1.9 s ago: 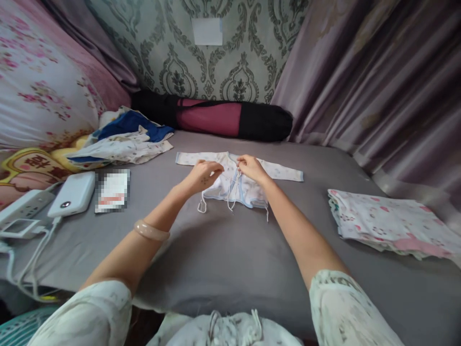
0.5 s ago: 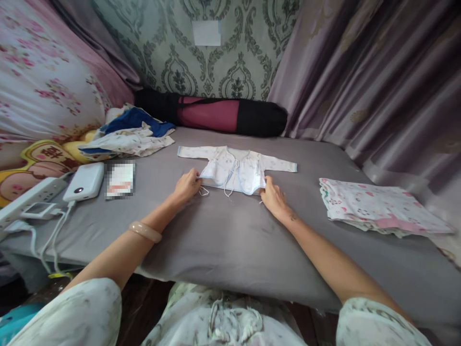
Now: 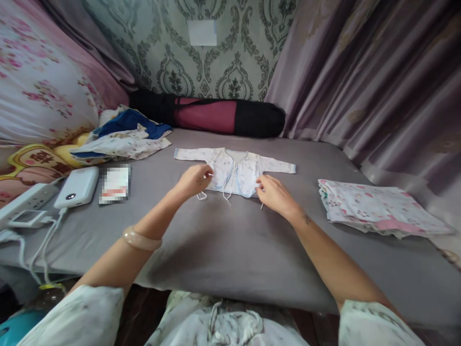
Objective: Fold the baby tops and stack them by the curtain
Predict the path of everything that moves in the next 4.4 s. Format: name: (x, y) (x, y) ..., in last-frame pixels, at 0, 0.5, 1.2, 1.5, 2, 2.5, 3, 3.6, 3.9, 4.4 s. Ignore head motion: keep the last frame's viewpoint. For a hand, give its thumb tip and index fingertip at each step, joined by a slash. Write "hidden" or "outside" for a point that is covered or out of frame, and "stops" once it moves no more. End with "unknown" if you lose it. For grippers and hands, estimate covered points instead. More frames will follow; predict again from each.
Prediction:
left hand: (210, 180)/(214, 179) (226, 181)/(224, 180) (222, 179)/(225, 181) (231, 177)/(233, 177) (233, 187)/(237, 191) (222, 176)/(224, 175) (231, 186)/(233, 183) (229, 183)/(226, 175) stops
right hand: (257, 189)/(254, 186) (236, 188)/(237, 187) (237, 179)/(238, 180) (238, 170)/(240, 171) (234, 171)/(234, 170) (246, 165)/(242, 165) (249, 187)/(251, 178) (232, 162)/(233, 160) (232, 164)/(233, 162) (238, 154)/(237, 157)

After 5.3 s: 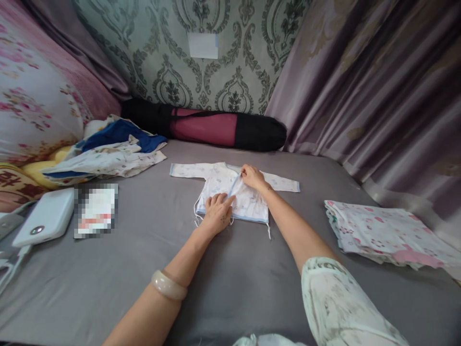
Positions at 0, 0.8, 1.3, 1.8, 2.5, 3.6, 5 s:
left hand: (229, 208)/(234, 198) (229, 208)/(232, 200) (233, 210)/(234, 200) (234, 208)/(235, 200) (227, 206)/(216, 194) (205, 201)/(201, 205) (219, 185)/(219, 177)
right hand: (244, 174)/(240, 173) (235, 179)/(240, 172) (243, 178)/(247, 172) (243, 170)/(244, 167) (214, 168)/(216, 163) (235, 201)/(236, 189) (260, 212)/(257, 199)

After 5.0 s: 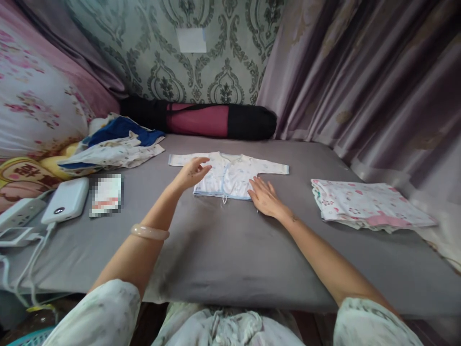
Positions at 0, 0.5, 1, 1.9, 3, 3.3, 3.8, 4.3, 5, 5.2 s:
left hand: (211, 168)/(212, 162) (215, 185)/(213, 177) (230, 159)/(229, 162) (241, 167)/(241, 165) (241, 171)/(238, 163) (241, 171)/(238, 163) (242, 170)/(239, 165) (257, 169)/(253, 162) (259, 172)/(255, 161) (258, 172)/(254, 163)
right hand: (249, 190)/(249, 181) (244, 196)/(241, 185) (245, 167)/(241, 165) (247, 161)/(243, 156) (291, 165)/(284, 166) (289, 167)/(288, 167) (287, 168)/(289, 167) (286, 161)/(286, 161) (274, 145)/(272, 146) (263, 146)/(262, 147)

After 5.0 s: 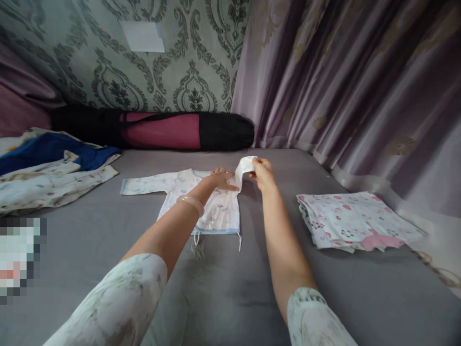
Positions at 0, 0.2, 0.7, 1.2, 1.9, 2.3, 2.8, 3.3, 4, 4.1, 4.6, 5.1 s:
left hand: (239, 190)/(234, 176) (238, 191)/(233, 179) (203, 187)/(202, 177) (198, 192)/(198, 178) (198, 191)/(201, 178) (199, 194)/(204, 179) (205, 193)/(206, 182) (205, 194)/(204, 183) (199, 193)/(199, 180) (195, 191)/(196, 180) (186, 185)/(187, 176) (181, 185)/(181, 176)
right hand: (253, 159)/(251, 160) (241, 161)/(240, 162) (231, 167)/(232, 169) (216, 168)/(213, 169) (206, 178)/(204, 174) (204, 185)/(202, 176) (214, 181)/(220, 172) (219, 179)/(226, 172) (214, 182)/(218, 172) (213, 183)/(217, 174) (212, 196)/(217, 183) (214, 184)/(220, 174)

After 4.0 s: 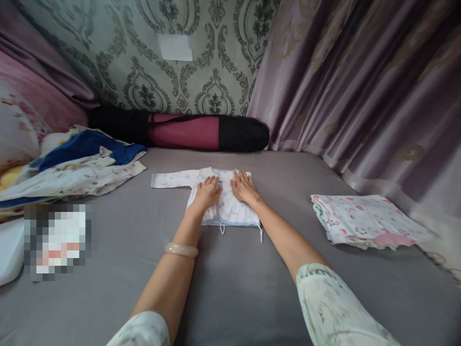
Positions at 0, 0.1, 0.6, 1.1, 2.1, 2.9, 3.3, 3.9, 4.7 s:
left hand: (220, 189)/(219, 178) (217, 188)/(217, 177) (209, 182)/(209, 173) (204, 181)/(203, 173) (187, 176)/(186, 172) (163, 183)/(163, 180) (164, 182)/(164, 176) (166, 166)/(163, 158) (217, 165)/(221, 160)
right hand: (232, 180)/(236, 172) (232, 181)/(235, 173) (232, 192)/(236, 181) (234, 181)/(238, 173) (225, 175)/(233, 170) (198, 180)/(198, 172) (195, 178)/(196, 176) (192, 179)/(196, 173) (231, 162)/(217, 167)

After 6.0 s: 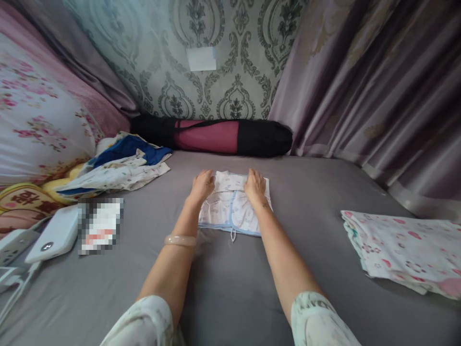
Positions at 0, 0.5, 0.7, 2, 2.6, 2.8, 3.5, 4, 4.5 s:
left hand: (212, 178)/(216, 171) (228, 184)/(229, 178) (230, 185)/(228, 177) (235, 183)/(234, 175) (234, 191)/(235, 180) (233, 202)/(235, 189) (235, 217)/(235, 200) (229, 238)/(232, 216) (226, 235)/(231, 218)
right hand: (250, 180)/(247, 171) (232, 184)/(233, 176) (233, 185)/(233, 177) (244, 182)/(246, 175) (241, 192)/(238, 182) (240, 202)/(236, 190) (238, 216)/(234, 200) (236, 237)/(231, 217) (240, 237)/(232, 219)

